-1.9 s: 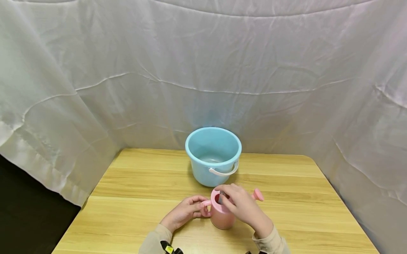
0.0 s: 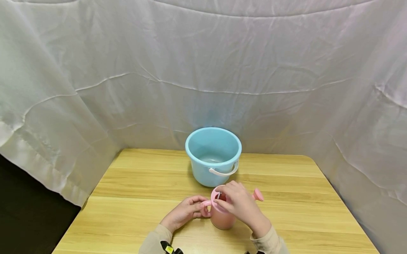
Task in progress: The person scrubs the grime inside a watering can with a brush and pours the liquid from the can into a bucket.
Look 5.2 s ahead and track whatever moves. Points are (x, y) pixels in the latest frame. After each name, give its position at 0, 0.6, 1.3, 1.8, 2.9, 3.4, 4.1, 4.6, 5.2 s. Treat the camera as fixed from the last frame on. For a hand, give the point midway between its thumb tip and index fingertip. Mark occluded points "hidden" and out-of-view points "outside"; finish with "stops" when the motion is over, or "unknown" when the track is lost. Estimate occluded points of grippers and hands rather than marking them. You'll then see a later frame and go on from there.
right hand: (216, 197) (216, 195) (220, 191) (222, 189) (224, 188) (223, 187) (225, 188) (225, 195) (226, 197)

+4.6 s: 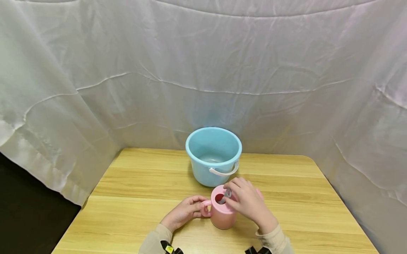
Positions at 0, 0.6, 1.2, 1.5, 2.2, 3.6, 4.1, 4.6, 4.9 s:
right hand: (225, 194) (227, 197) (228, 194) (227, 194) (220, 196) (223, 195) (216, 196) (220, 199) (222, 199)

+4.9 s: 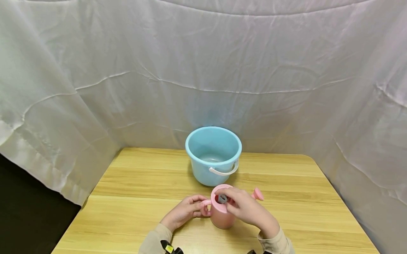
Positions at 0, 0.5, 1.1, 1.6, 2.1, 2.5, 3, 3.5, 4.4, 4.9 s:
right hand: (222, 199) (220, 199) (216, 198) (219, 191) (219, 191) (216, 194) (217, 193) (223, 189) (221, 192) (223, 193)

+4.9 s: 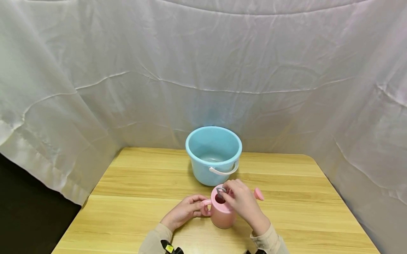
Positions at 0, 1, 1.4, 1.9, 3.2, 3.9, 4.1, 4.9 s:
right hand: (223, 192) (229, 186) (228, 186) (224, 191) (230, 192) (222, 194) (220, 194) (224, 190)

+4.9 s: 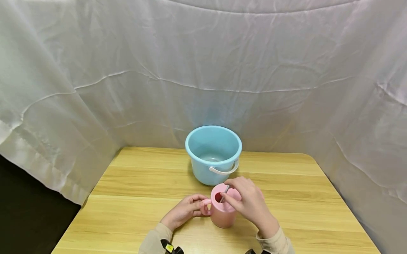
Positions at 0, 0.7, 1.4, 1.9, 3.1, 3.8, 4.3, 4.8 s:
right hand: (224, 189) (222, 196) (219, 199) (221, 195) (219, 199) (222, 192) (217, 195) (216, 194)

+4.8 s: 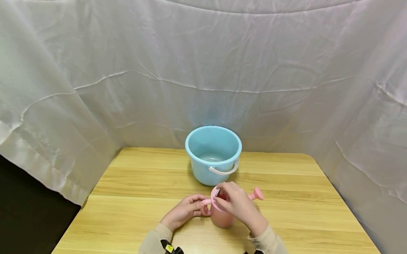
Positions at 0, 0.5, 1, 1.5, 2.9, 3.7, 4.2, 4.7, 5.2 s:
right hand: (216, 194) (224, 187) (221, 190) (224, 188) (228, 188) (217, 187) (217, 183) stops

